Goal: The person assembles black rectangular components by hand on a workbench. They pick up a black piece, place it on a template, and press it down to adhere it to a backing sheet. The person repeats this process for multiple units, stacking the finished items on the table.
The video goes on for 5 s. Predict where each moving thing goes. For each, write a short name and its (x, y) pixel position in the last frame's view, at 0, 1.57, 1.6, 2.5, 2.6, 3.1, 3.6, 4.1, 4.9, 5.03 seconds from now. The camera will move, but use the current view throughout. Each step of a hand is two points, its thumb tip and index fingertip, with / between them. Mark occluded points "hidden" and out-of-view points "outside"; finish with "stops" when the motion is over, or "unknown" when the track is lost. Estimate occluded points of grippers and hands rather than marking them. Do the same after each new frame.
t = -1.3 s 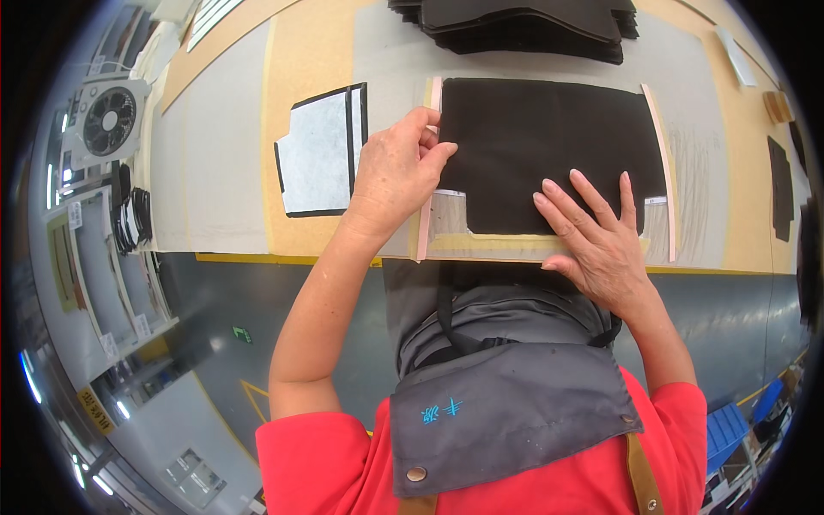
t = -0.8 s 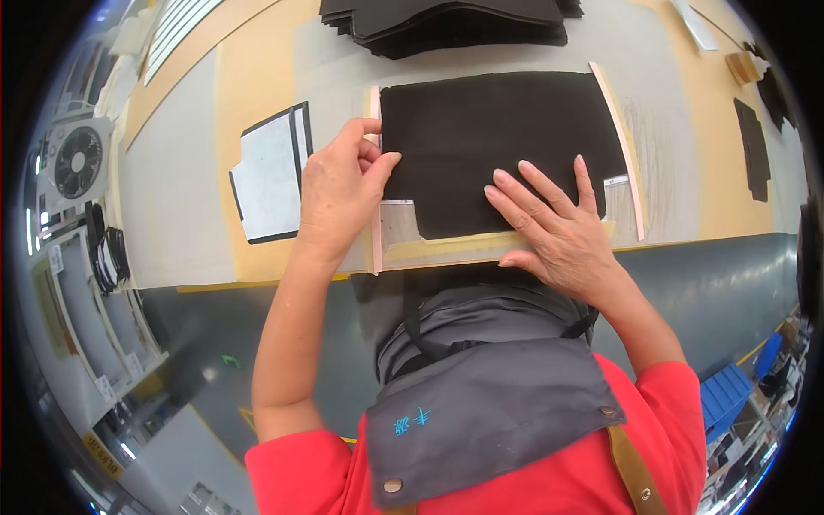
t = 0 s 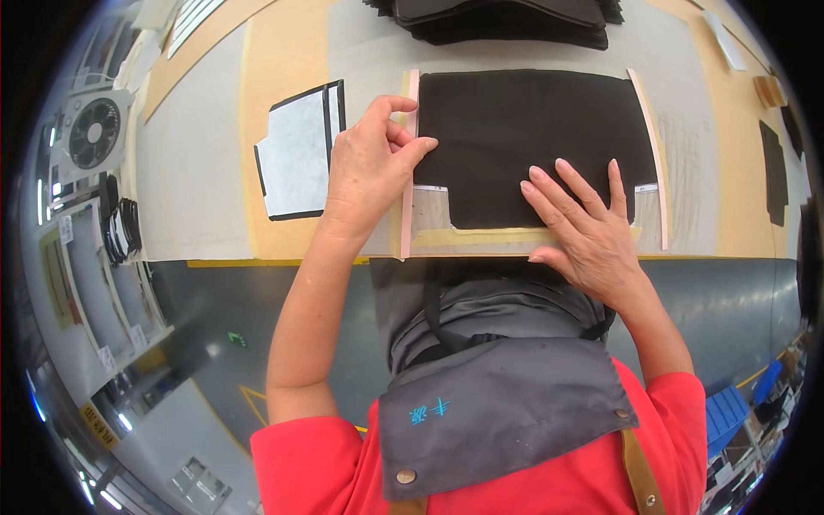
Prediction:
left hand: (429, 143)/(411, 113) (428, 157)/(438, 127) (430, 157)/(439, 126) (522, 168)/(520, 114) (521, 170)/(520, 113) (511, 200)/(534, 162) (500, 245)/(540, 221) (507, 251)/(540, 222) (509, 185)/(537, 134) (528, 121)/(536, 69)

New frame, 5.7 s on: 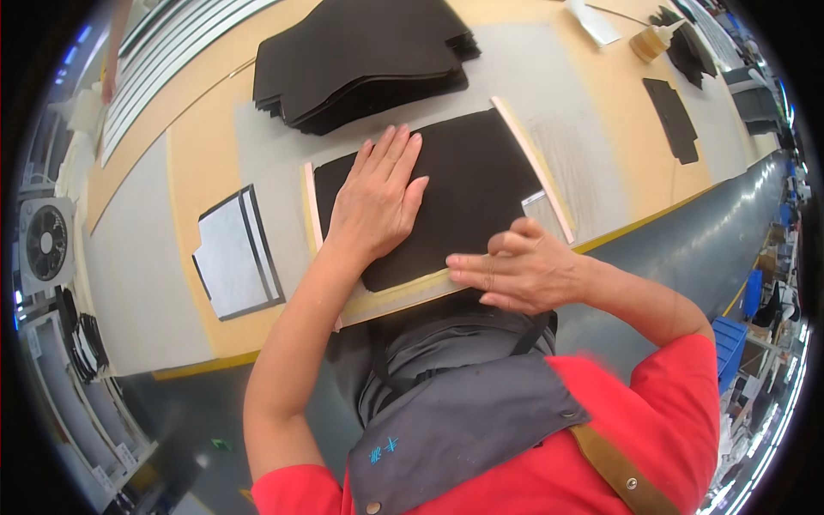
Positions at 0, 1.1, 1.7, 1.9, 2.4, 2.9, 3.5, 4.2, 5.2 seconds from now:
wide black notched panel: (431, 196) (428, 150) (362, 41) (361, 49) stops
black notched half piece: (671, 120) (671, 120) (671, 120) (671, 120) (651, 115) (655, 123) (714, 105) (471, 193) (469, 184)
left hand: (417, 178)/(416, 136) (346, 219)/(287, 174) (343, 48)/(319, 11) (378, 56)/(366, 22) (333, 49)/(326, 20) (317, 142)/(313, 120) (338, 180)/(332, 154) (467, 214)/(472, 179) unknown
right hand: (487, 294)/(460, 276) (543, 92)/(539, 91) (484, 12)/outside (544, 59)/(547, 40) (671, 116)/(681, 114) (676, 121)/(682, 122) (753, 128)/(752, 110) (514, 197)/(514, 166) (555, 230)/(555, 209)

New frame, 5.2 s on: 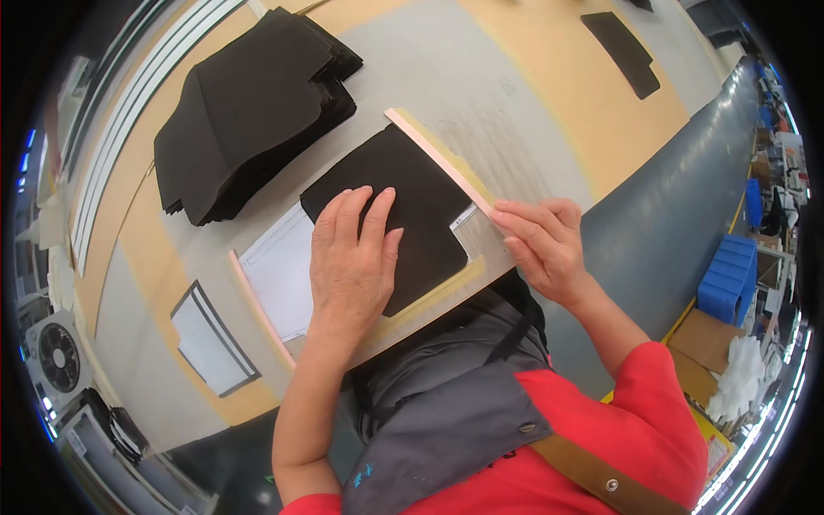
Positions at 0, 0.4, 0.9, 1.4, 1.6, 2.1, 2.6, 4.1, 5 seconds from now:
black half piece with white backing: (210, 341) (210, 341) (210, 341) (210, 341) (210, 341) (210, 341) (210, 341) (211, 334) (192, 377)
right hand: (505, 236)/(497, 215) (474, 247)/(462, 215) (472, 242)/(462, 212) (474, 243)/(463, 214) (490, 234)/(480, 211) (485, 231)/(476, 201) (477, 232)/(457, 200) (253, 306)/(236, 317) (238, 418)/(209, 381)

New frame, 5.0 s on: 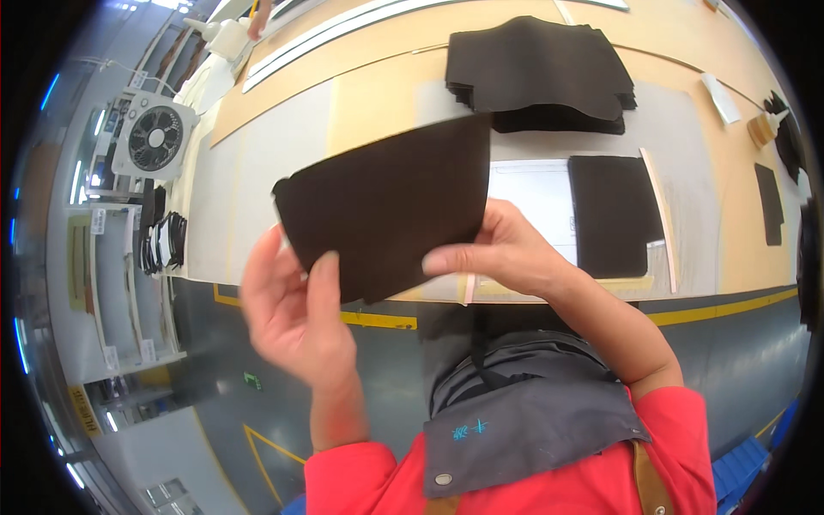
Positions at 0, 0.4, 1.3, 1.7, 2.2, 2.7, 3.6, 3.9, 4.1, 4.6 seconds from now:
black half piece with white backing: (386, 209) (513, 220) (482, 212) (487, 211) (539, 236) (542, 245) (493, 202) (500, 206) (506, 204) (511, 206)
left hand: (330, 260)/(273, 222) (483, 237)/(476, 205) (473, 224)/(467, 207) (479, 217)/(472, 202) (531, 248)/(526, 234) (546, 256)/(538, 246) (498, 222)/(483, 195) (500, 225)/(486, 198) (507, 222)/(493, 198) (517, 223)/(504, 204)
right hand: (435, 265)/(415, 221) (543, 255)/(537, 219) (646, 220)/(651, 183) (616, 281)/(620, 234) (580, 264)/(570, 238) (580, 251)/(593, 236) (616, 275)/(622, 226) (603, 296)/(609, 242) stops

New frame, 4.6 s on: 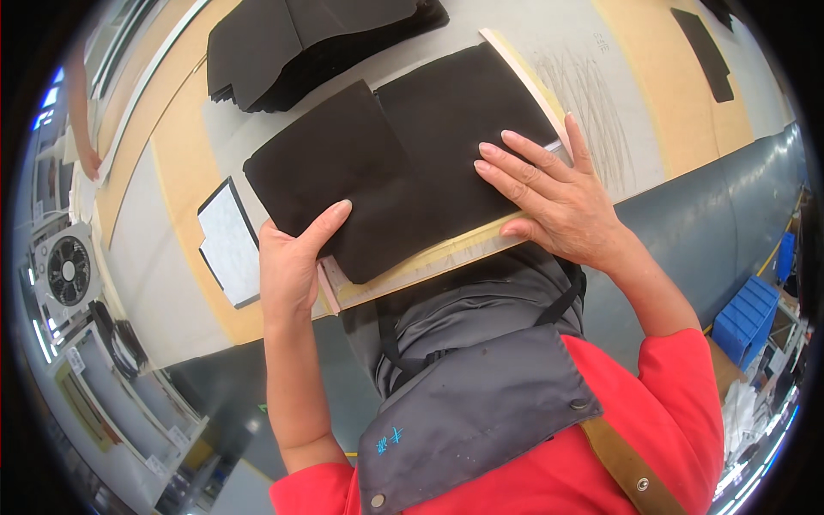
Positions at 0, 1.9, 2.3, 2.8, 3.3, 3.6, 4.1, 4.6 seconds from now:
black half piece with white backing: (341, 180) (345, 178) (347, 178) (350, 177) (360, 181) (369, 180) (376, 176) (378, 173)
left hand: (343, 205)/(330, 185) (354, 197)/(343, 186) (355, 197)/(344, 185) (356, 195)/(346, 186) (361, 194)/(350, 183) (341, 199)/(333, 181) (323, 207)/(310, 187) (328, 205)/(312, 190)

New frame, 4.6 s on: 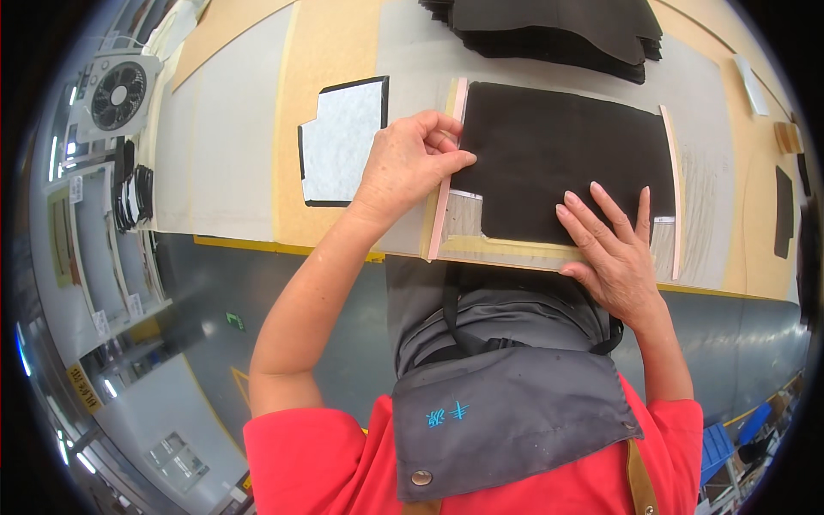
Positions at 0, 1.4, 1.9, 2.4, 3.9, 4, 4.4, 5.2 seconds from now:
black notched half piece: hidden hidden (623, 177) (617, 182) (611, 180) (611, 180) (615, 174) (660, 175)
black half piece with white backing: (515, 158) (516, 157) (517, 158) (511, 159) (513, 155) (513, 155) (511, 150) (517, 132)
left hand: (467, 158)/(454, 137) (560, 154)/(578, 133) (561, 162)/(566, 115) (567, 154)/(582, 110) (567, 291)/(589, 221) (574, 296)/(592, 220) (598, 200)/(590, 119) (486, 128)/(445, 74)

